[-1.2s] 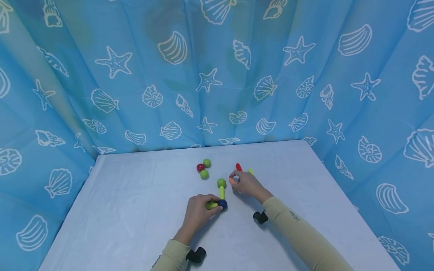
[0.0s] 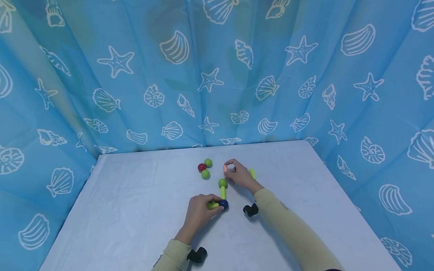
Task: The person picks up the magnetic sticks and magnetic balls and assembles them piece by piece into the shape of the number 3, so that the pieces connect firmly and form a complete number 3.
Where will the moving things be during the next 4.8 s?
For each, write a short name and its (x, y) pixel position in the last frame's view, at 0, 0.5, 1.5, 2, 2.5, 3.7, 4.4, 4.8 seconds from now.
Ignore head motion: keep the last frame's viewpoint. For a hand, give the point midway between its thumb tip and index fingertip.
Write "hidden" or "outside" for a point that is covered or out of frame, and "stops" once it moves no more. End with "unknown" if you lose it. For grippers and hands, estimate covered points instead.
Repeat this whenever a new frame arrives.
green magnetic ball: (208, 163) (208, 163) (208, 163) (208, 163) (208, 163) (209, 163) (218, 162) (220, 163)
right hand: (228, 168) (225, 169) (225, 170) (226, 167) (223, 162) (211, 161) (220, 160) (223, 161)

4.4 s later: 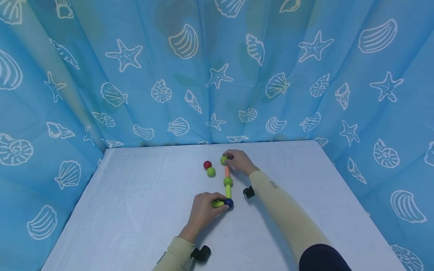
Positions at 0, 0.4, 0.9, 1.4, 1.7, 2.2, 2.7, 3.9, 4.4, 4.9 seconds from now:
green magnetic ball: (224, 160) (226, 161) (227, 163) (227, 164) (228, 164) stops
red magnetic stick: hidden hidden hidden hidden hidden hidden hidden (248, 167) (245, 170) (245, 176)
right hand: (226, 158) (229, 160) (230, 160) (230, 161) (231, 162) (233, 162) (234, 162) (249, 167) (247, 170) (248, 175)

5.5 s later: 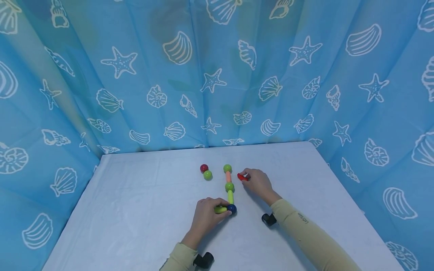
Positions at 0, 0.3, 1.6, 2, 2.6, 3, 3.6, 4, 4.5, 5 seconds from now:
red magnetic stick: (242, 178) (242, 178) (226, 163) (217, 164) (218, 168) stops
right hand: (244, 177) (244, 177) (229, 163) (221, 163) (222, 166) (222, 167) (222, 167) (223, 166) (229, 163) (232, 165)

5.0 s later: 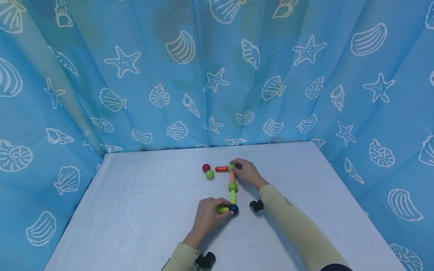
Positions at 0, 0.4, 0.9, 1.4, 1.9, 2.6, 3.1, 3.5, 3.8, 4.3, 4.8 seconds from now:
left hand: (235, 205) (236, 205) (229, 198) (211, 182) (203, 171) (208, 164) (211, 165) stops

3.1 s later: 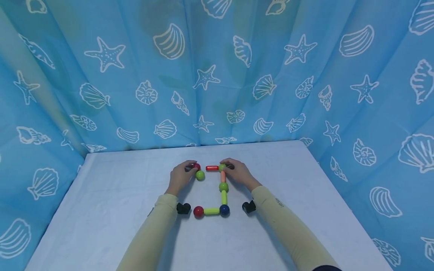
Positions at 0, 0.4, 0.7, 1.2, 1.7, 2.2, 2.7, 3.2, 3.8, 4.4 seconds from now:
green magnetic ball: (200, 175) (200, 175) (200, 175) (200, 175) (200, 175) (202, 178) (206, 186) (208, 192) stops

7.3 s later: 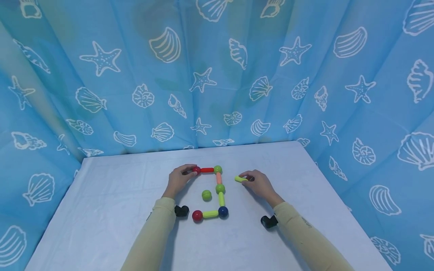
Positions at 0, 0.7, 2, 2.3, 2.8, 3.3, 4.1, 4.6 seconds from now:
lime magnetic stick: (241, 180) (240, 179) (210, 181) (207, 183) (208, 186) stops
right hand: (244, 178) (243, 177) (214, 179) (212, 181) (212, 183) stops

